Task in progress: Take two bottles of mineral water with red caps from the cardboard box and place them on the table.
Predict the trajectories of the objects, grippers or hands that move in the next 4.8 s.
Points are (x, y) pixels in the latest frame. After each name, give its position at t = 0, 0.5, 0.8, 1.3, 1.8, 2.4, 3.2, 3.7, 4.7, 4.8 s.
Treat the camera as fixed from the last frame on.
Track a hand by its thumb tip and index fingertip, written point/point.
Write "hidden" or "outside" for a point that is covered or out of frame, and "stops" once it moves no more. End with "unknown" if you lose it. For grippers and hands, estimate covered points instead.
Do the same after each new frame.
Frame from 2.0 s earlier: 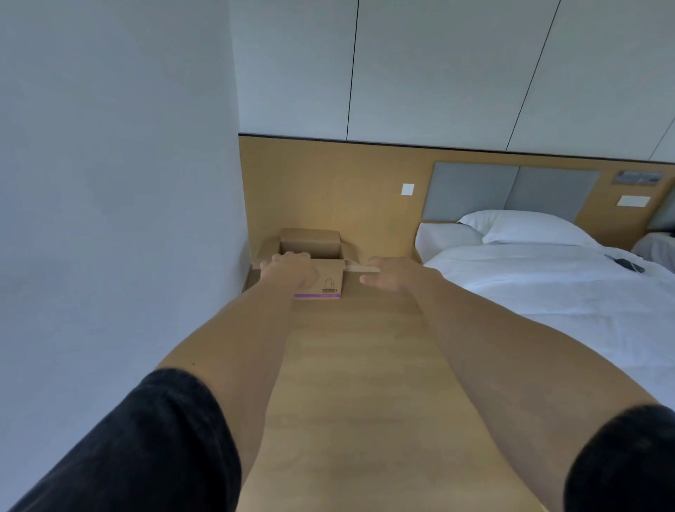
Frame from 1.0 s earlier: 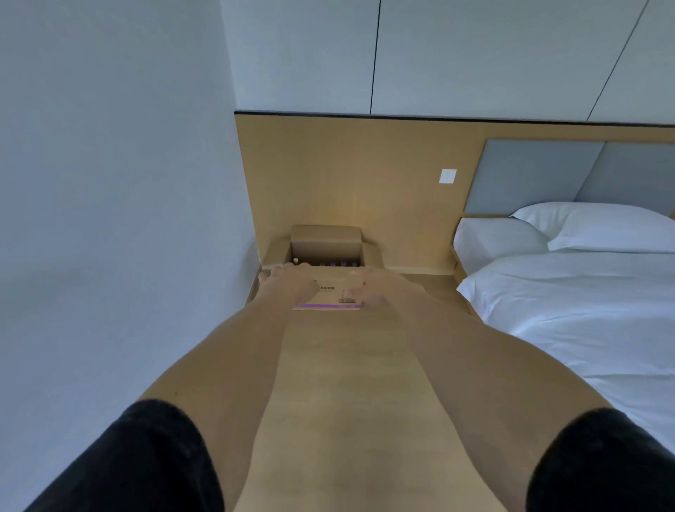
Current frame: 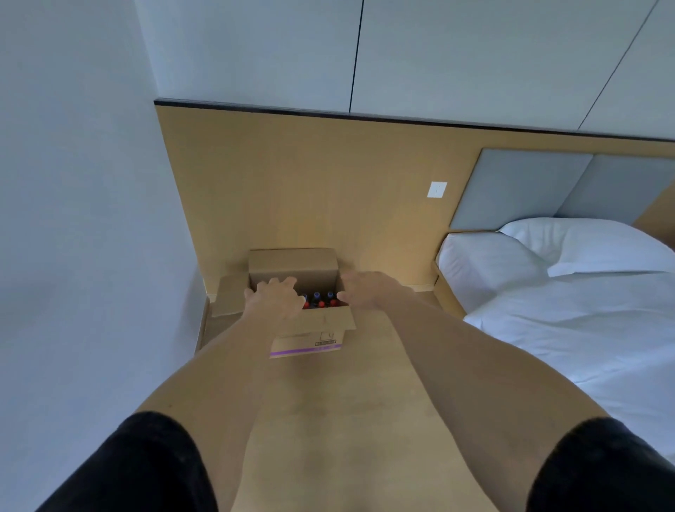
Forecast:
red-capped water bottle with red and white label: hidden (305, 308) (305, 308) (305, 308) (305, 308) (305, 308) (305, 308) (306, 309) (292, 272) (291, 271)
red-capped water bottle with red and white label: hidden (320, 309) (320, 309) (320, 309) (320, 309) (320, 309) (320, 309) (317, 310) (308, 277) (307, 275)
left hand: (295, 297)/(289, 280) (287, 248)/(282, 244) (292, 233)/(286, 230) (291, 220)/(287, 218) (290, 234)/(288, 234) (287, 277)/(285, 274) (298, 302)/(295, 295) (305, 311)/(304, 306) (293, 255)/(293, 264) (290, 251)/(292, 264)
right hand: (336, 293)/(342, 276) (321, 244)/(326, 234) (320, 233)/(323, 226) (313, 224)/(317, 220) (303, 237)/(308, 236) (308, 282)/(310, 279) (315, 306)/(315, 299) (321, 311)/(318, 308) (308, 265)/(307, 267) (306, 259)/(305, 264)

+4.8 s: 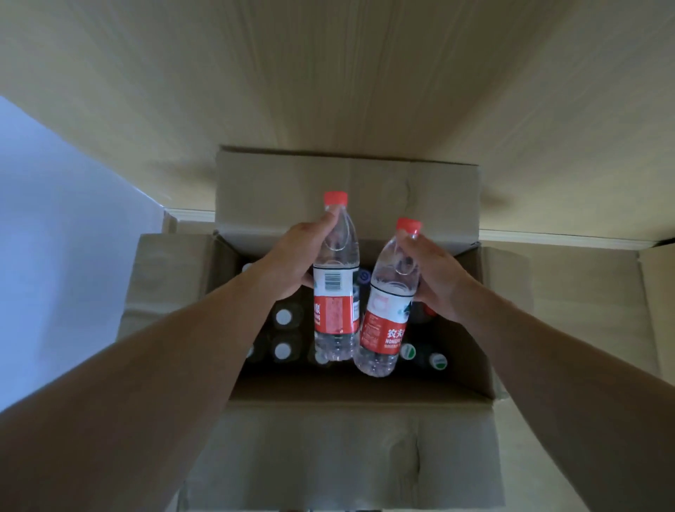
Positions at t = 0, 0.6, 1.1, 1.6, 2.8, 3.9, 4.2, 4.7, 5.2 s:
red-capped water bottle with red and white label: (336, 281) (325, 307) (362, 244) (556, 219) hidden hidden hidden hidden hidden
red-capped water bottle with red and white label: (388, 301) (407, 302) (476, 272) outside hidden hidden hidden hidden hidden
left hand: (341, 208)/(345, 239) (356, 234)/(355, 247) (451, 76)/(405, 173) outside/(662, 86) unknown
right hand: (394, 236)/(386, 246) (409, 204)/(402, 230) (494, 104)/(460, 176) outside/(661, 101) unknown

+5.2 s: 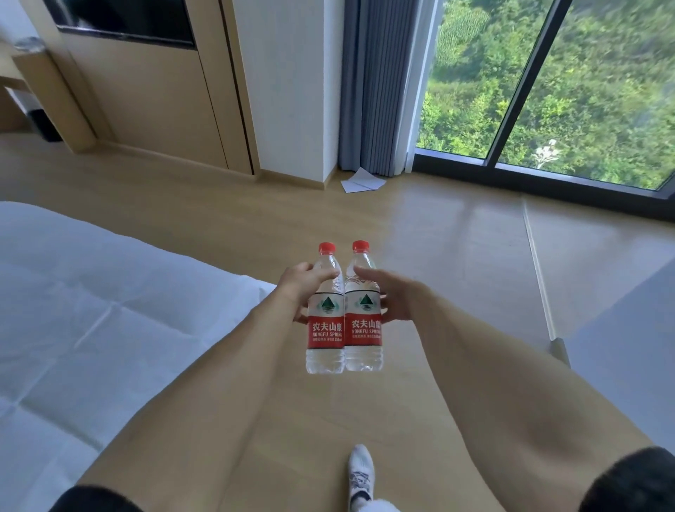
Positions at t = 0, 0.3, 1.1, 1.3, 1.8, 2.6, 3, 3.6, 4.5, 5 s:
red-capped water bottle with red and white label: (326, 310) (359, 248) (329, 167) (309, 151) (270, 139) (229, 115) (191, 108) (133, 96) (68, 80) (22, 74)
red-capped water bottle with red and white label: (363, 308) (389, 249) (351, 169) (330, 153) (287, 138) (242, 113) (204, 105) (146, 95) (81, 78) (36, 72)
left hand: (340, 269)/(330, 273) (369, 213)/(358, 220) (336, 140)/(330, 148) (315, 126)/(308, 133) (272, 114)/(262, 125) (226, 96)/(220, 105) (186, 88)/(182, 99) (127, 80)/(124, 88) (59, 64)/(56, 72) (12, 57)/(12, 68)
right hand: (350, 270)/(354, 289) (376, 215)/(378, 235) (340, 146)/(345, 159) (320, 132)/(325, 144) (277, 120)/(281, 130) (230, 101)/(234, 106) (191, 92)/(196, 101) (132, 82)/(136, 90) (65, 66)/(70, 74) (19, 60)/(27, 68)

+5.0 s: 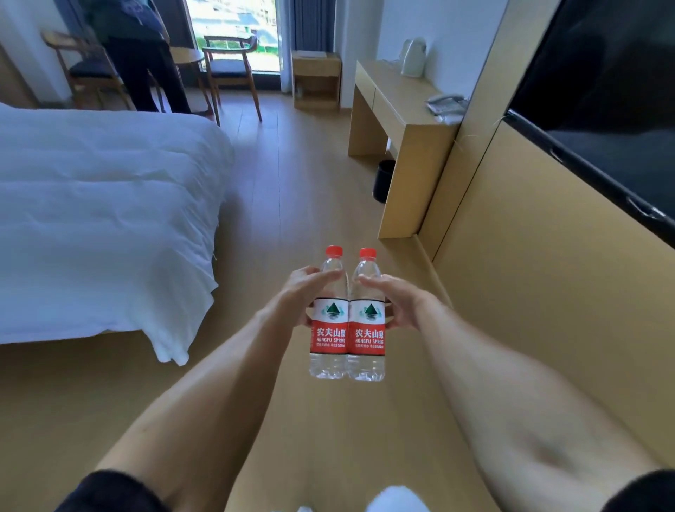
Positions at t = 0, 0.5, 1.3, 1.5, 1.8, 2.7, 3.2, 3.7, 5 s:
red-capped water bottle with red and white label: (330, 315) (314, 232) (326, 161) (321, 142) (316, 122) (328, 88) (352, 66) (377, 49) (425, 49)
red-capped water bottle with red and white label: (366, 317) (341, 230) (345, 157) (339, 139) (332, 118) (341, 86) (361, 66) (384, 51) (427, 50)
left hand: (345, 270)/(332, 276) (325, 193)/(313, 201) (333, 129)/(323, 138) (328, 113)/(319, 122) (322, 96)/(316, 105) (335, 65)/(329, 74) (360, 55)/(358, 58) (388, 43)/(390, 47) (429, 55)/(435, 52)
right hand: (355, 279)/(360, 285) (333, 200)/(336, 210) (338, 134)/(341, 143) (333, 119)/(336, 128) (327, 100)/(330, 109) (339, 69)/(340, 78) (364, 59)/(364, 66) (392, 49)/(396, 56) (430, 60)/(441, 60)

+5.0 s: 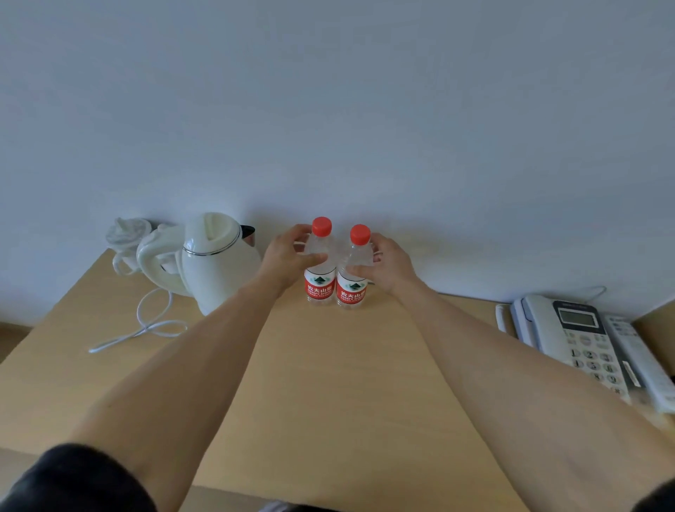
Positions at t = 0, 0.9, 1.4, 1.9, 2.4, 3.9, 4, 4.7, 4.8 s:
red-capped water bottle with red and white label: (321, 264) (315, 252) (314, 251) (312, 252) (309, 253) (394, 420) hidden hidden hidden
red-capped water bottle with red and white label: (354, 269) (346, 256) (344, 255) (341, 256) (337, 258) (412, 414) hidden hidden hidden
left hand: (325, 257)/(316, 233) (324, 240)/(312, 224) (326, 240)/(304, 217) (322, 237)/(307, 224) (304, 238)/(299, 207) outside outside unknown
right hand: (345, 268)/(360, 240) (341, 251)/(361, 235) (341, 250)/(360, 230) (339, 246)/(360, 233) (342, 247)/(365, 227) outside outside unknown

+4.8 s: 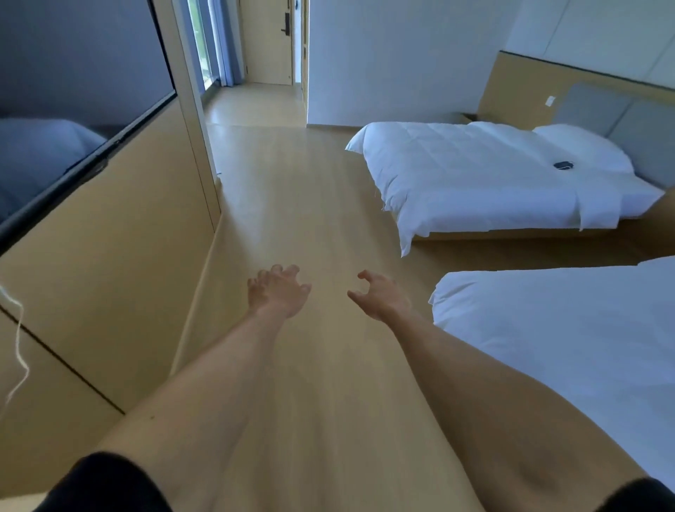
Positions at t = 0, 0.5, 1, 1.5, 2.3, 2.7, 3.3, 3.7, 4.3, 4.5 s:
left hand: (307, 282)/(295, 272) (325, 230)/(316, 225) (336, 177)/(328, 173) (324, 152)/(318, 150) (308, 116)/(306, 115) (308, 101)/(305, 101) (308, 92)/(306, 92) (305, 83)/(303, 83) (304, 74)/(302, 74) (309, 72)/(307, 72)
right hand: (350, 290)/(359, 275) (352, 244)/(364, 235) (361, 188)/(367, 183) (346, 159)/(352, 156) (321, 120)/(327, 119) (321, 106)/(325, 107) (321, 95)/(326, 96) (316, 86)/(321, 87) (315, 79)/(319, 81) (319, 76)/(323, 77)

